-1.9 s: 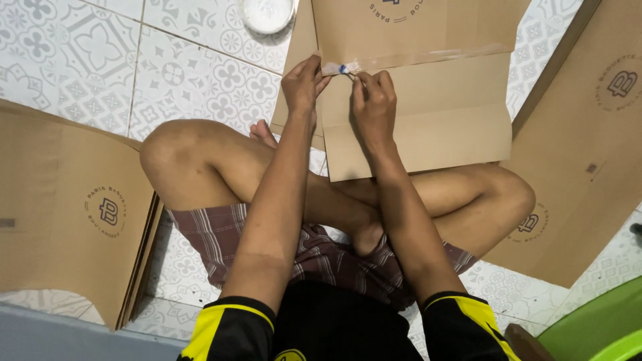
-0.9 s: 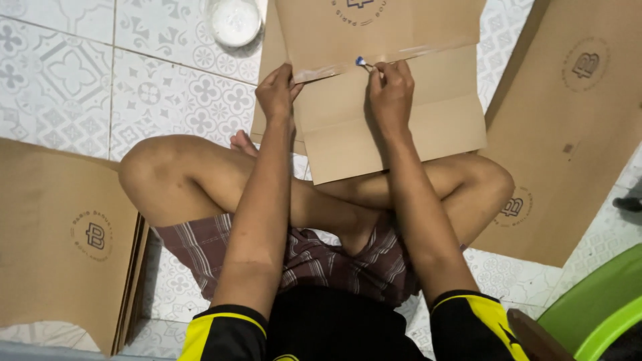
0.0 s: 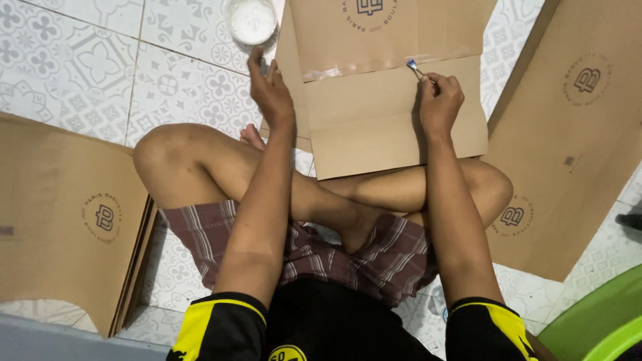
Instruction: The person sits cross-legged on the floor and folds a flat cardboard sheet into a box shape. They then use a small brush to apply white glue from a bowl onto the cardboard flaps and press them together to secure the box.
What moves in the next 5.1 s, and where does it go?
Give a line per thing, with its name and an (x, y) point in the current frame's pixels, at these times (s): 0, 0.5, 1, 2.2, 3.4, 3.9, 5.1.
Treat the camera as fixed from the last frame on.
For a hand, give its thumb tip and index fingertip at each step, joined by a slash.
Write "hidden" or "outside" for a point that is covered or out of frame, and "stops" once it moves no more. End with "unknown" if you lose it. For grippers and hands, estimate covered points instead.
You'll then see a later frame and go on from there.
small blue-tipped glue brush: (421, 74) (455, 68) (474, 61) (473, 44) (256, 13) (399, 23) (475, 47)
left hand: (272, 76)/(260, 49) (342, 84)/(324, 51) (392, 113)/(400, 78) (385, 98)/(374, 39) (325, 78)/(315, 28) (319, 100)/(316, 34) (322, 99)/(317, 32)
right hand: (427, 78)/(425, 75) (461, 70)/(459, 71) (482, 65)/(476, 68) (480, 49)/(477, 46) (257, 12)/(266, 18) (409, 22)/(400, 34) (482, 48)/(479, 50)

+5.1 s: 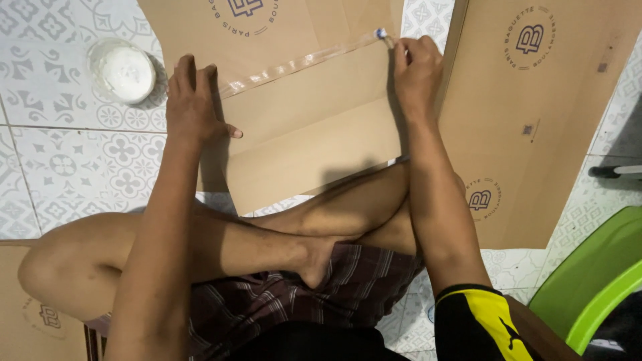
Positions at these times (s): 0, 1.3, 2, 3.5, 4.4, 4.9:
small blue-tipped glue brush: (394, 42) (392, 40) (437, 33) (367, 61) (393, 54) (413, 50)
left hand: (243, 138)/(210, 68) (243, 138)/(210, 69) (248, 137)/(229, 69) (256, 138)/(235, 71) stops
right hand: (402, 43)/(400, 45) (398, 40)/(396, 42) (443, 33)/(444, 53) (371, 61)/(375, 74) (399, 52)/(398, 60) (418, 46)/(417, 54)

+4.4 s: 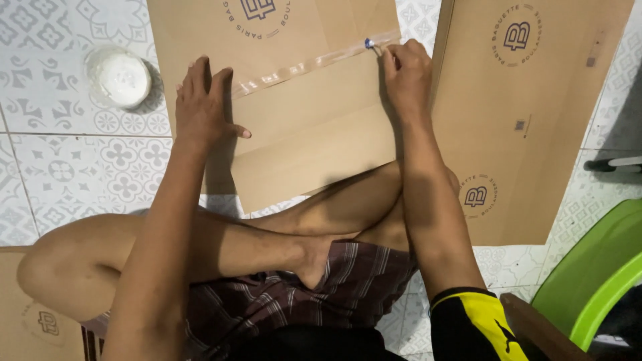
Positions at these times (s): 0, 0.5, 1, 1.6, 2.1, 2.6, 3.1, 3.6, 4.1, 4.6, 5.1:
small blue-tipped glue brush: (381, 52) (401, 47) (364, 55) (400, 45) (323, 70) (312, 74) (248, 99) (256, 96) (249, 102) (350, 64) (267, 59)
left hand: (250, 139)/(227, 72) (250, 137)/(229, 74) (249, 137)/(226, 74) (250, 138)/(225, 73) (246, 136)/(224, 71) (248, 137)/(226, 74) (247, 137)/(225, 76) (246, 136)/(226, 76) (247, 137)/(226, 76) (247, 139)/(224, 75) (226, 126)/(228, 78)
right hand: (387, 50)/(387, 57) (406, 43)/(405, 51) (371, 54)/(374, 68) (406, 42)/(405, 48) (326, 69)/(333, 80) (314, 72)/(316, 77) (244, 100)/(247, 104) (253, 99)/(257, 103) (246, 106)/(247, 107) (356, 64)/(354, 71) (271, 63)/(268, 63)

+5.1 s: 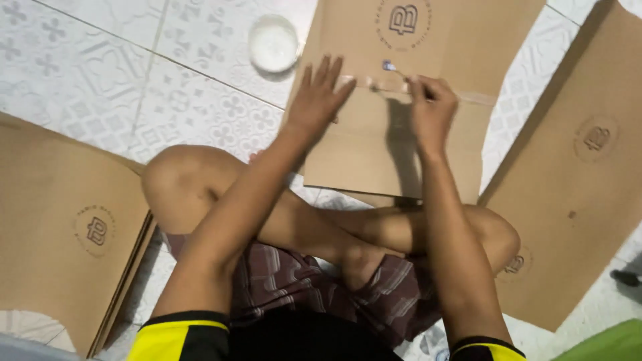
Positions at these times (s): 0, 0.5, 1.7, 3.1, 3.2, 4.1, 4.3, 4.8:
small blue-tipped glue brush: (402, 74) (297, 56) (280, 65) stops
printed brown cardboard sheet with flap: (403, 90) (402, 87) (405, 73) (400, 78) (401, 79) (401, 81) (400, 82) (406, 82)
left hand: (329, 115)/(355, 77) (326, 195)/(344, 152) (326, 87)/(317, 70) (308, 69)/(303, 56) (309, 68)/(307, 60) (311, 68)/(307, 62) (310, 68)/(307, 62) (318, 73)/(325, 69)
right hand: (413, 79)/(408, 77) (285, 52)/(301, 84) (486, 136)/(485, 141) (486, 113)/(490, 112) (486, 113)/(490, 112) (488, 112)/(491, 108) stops

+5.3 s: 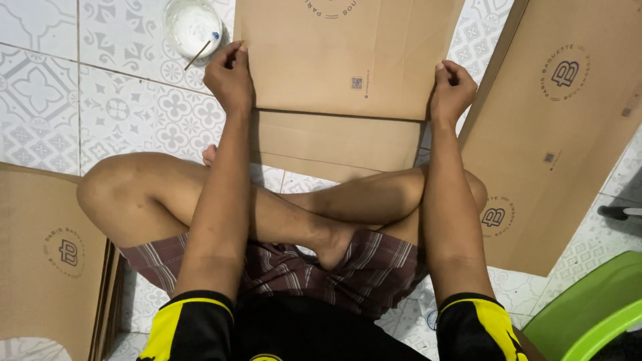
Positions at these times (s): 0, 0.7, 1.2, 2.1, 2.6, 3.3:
left hand: (241, 50)/(240, 43) (247, 53)/(244, 40) (279, 70)/(277, 44) (288, 77)/(286, 49) (290, 71)/(286, 46) (401, 102)/(395, 72)
right hand: (441, 66)/(441, 62) (441, 65)/(441, 63) (441, 65)/(441, 63) (288, 76)/(294, 51) (392, 74)/(394, 52) (430, 75)/(434, 55)

